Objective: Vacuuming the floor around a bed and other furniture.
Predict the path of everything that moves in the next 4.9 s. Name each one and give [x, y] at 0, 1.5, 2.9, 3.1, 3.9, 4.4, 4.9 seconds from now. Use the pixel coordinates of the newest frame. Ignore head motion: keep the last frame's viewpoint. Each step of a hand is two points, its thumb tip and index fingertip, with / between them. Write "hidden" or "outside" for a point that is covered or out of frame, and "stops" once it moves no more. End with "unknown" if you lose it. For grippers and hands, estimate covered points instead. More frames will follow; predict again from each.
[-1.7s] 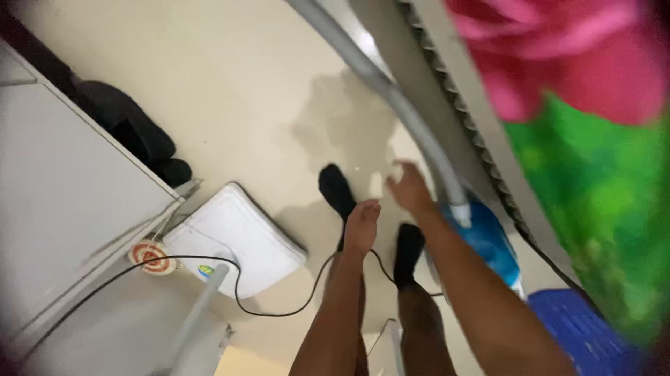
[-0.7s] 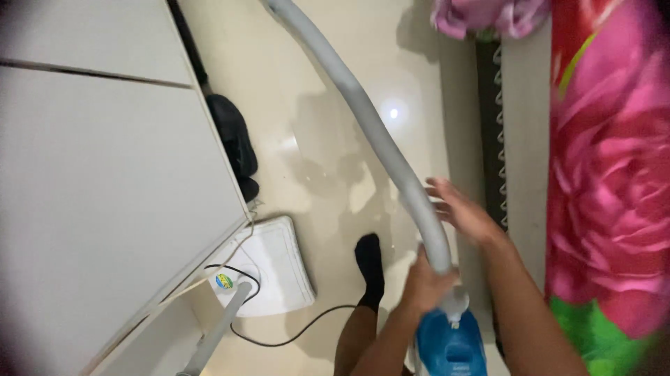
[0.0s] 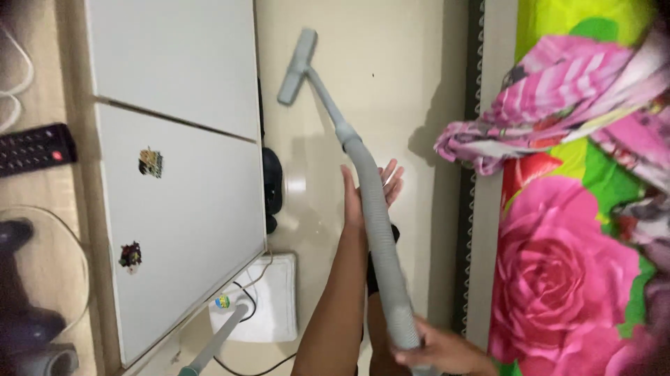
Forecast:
vacuum cleaner with grey hose and wand: [356, 151] [375, 157] [352, 80] [346, 58] outside outside outside
left hand: [342, 171]/[381, 167] [392, 180]/[400, 191] [369, 99]/[378, 123] [366, 78]/[375, 101] [338, 20]/[351, 40] outside/[329, 1] outside
right hand: [402, 350]/[393, 322] [394, 176]/[385, 200] [369, 91]/[363, 120] [362, 62]/[359, 92] outside/[336, 18] outside outside

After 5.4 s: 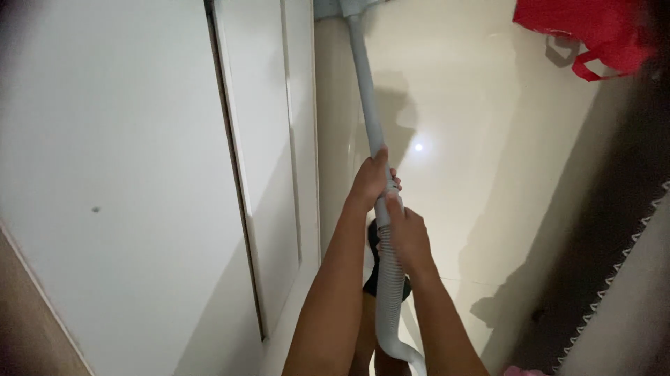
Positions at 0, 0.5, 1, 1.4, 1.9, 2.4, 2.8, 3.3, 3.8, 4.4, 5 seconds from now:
vacuum cleaner with grey hose and wand: [375, 134] [385, 140] [426, 126] [435, 108] [414, 150] [408, 114] [429, 177] [483, 270] [512, 356] [540, 334] [559, 301]
left hand: [383, 146]/[391, 163] [395, 153]/[400, 168] [431, 144]/[432, 164] [443, 124]/[442, 146] [418, 165]/[420, 178] [413, 130]/[418, 148] [434, 194]/[438, 211] [482, 280]/[482, 297] [504, 364]/[497, 375] [532, 344]/[515, 350] [554, 316]/[536, 329]
right hand: [392, 194]/[382, 224] [393, 206]/[377, 234] [436, 190]/[410, 221] [450, 174]/[427, 195] [428, 218]/[403, 236] [425, 180]/[404, 205] [457, 252]/[434, 272] [521, 353]/[490, 369] outside outside outside

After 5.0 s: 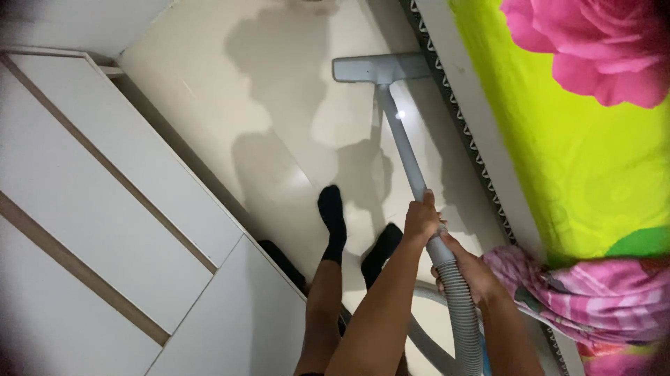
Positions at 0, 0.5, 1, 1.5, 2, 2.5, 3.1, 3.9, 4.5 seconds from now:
vacuum cleaner with grey hose and wand: [415, 175] [395, 147] [362, 110] [317, 62] [325, 116] [350, 197] [260, 131] [193, 135] [185, 204]
left hand: [429, 189]/[434, 209] [412, 161]/[422, 182] [378, 124]/[392, 143] [335, 76]/[353, 93] [346, 124]/[363, 142] [372, 205]/[388, 217] [291, 136]/[312, 150] [220, 139]/[243, 150] [204, 211]/[218, 211]
right hand: [446, 233]/[434, 248] [424, 200]/[417, 229] [389, 153]/[389, 189] [337, 100]/[340, 134] [349, 157]/[353, 189] [379, 248]/[384, 277] [271, 166]/[287, 200] [203, 170]/[214, 197] [199, 233]/[190, 264]

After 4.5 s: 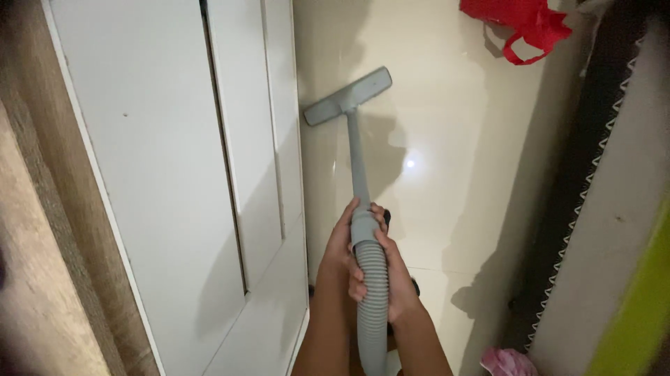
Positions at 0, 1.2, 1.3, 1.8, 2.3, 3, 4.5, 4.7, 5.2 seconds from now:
vacuum cleaner with grey hose and wand: [360, 188] [457, 174] [480, 197] [576, 146] [613, 126] [563, 155] [539, 262] [532, 278] [529, 324]
left hand: [357, 198]/[372, 207] [448, 193]/[454, 219] [468, 213]/[472, 233] [550, 162]/[538, 190] [570, 139]/[551, 167] [525, 151]/[498, 165] [529, 244]/[519, 210] [528, 262]/[518, 231] [527, 314]/[518, 278]
right hand: [381, 230]/[353, 251] [480, 243]/[450, 247] [496, 265]/[464, 268] [585, 211]/[568, 200] [615, 189]/[596, 167] [555, 181]/[532, 163] [558, 271]/[587, 248] [550, 285]/[574, 259] [546, 331]/[576, 313]

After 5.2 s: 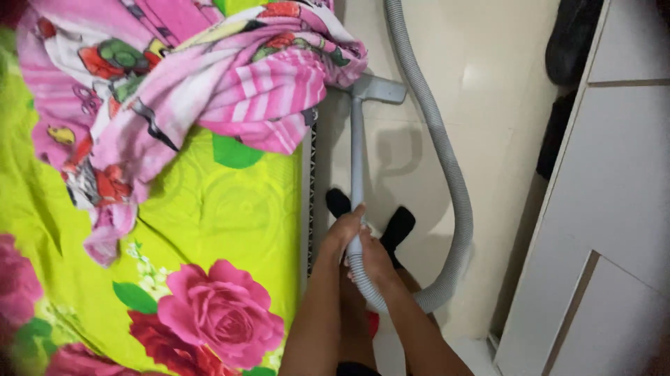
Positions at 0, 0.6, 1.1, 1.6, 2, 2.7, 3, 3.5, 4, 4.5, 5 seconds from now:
vacuum cleaner with grey hose and wand: [357, 190] [355, 160] [374, 128] [397, 112] [403, 101] [393, 48] [393, 107] [386, 82] [416, 138] [403, 144] [417, 72]
left hand: [362, 203]/[368, 226] [360, 172]/[355, 194] [378, 143]/[376, 168] [403, 125]/[400, 151] [411, 115]/[409, 140] [397, 69]/[401, 97] [399, 128]/[404, 155] [392, 96]/[398, 121] [424, 158]/[432, 179] [409, 160]/[412, 179] [417, 97]/[411, 87]
right hand: [366, 228]/[350, 256] [359, 195]/[340, 220] [378, 163]/[359, 185] [410, 140]/[391, 167] [427, 119]/[411, 147] [419, 57]/[404, 93] [422, 123]/[408, 156] [407, 103]/[398, 136] [450, 163]/[440, 183] [426, 169]/[433, 184] [435, 84]/[442, 116]

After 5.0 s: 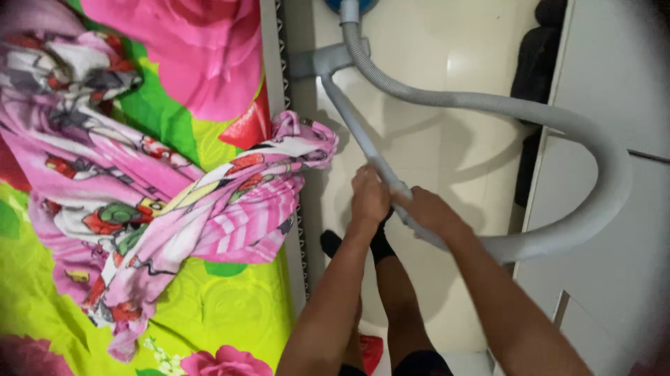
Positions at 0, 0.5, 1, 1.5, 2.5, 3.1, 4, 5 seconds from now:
vacuum cleaner with grey hose and wand: [379, 165] [447, 177] [440, 209] [423, 269] [467, 346] [459, 312] [433, 257] [466, 162]
left hand: [382, 183]/[377, 170] [446, 188]/[446, 170] [488, 237]/[465, 224] outside/[492, 361] outside [442, 357]/[437, 371] [429, 293]/[430, 304] [464, 190]/[458, 212]
right hand: [391, 190]/[403, 207] [461, 180]/[470, 151] [447, 238]/[418, 235] [448, 277]/[439, 276] [446, 336]/[432, 336] [445, 318]/[433, 317] [434, 275]/[418, 288] [470, 174]/[454, 194]

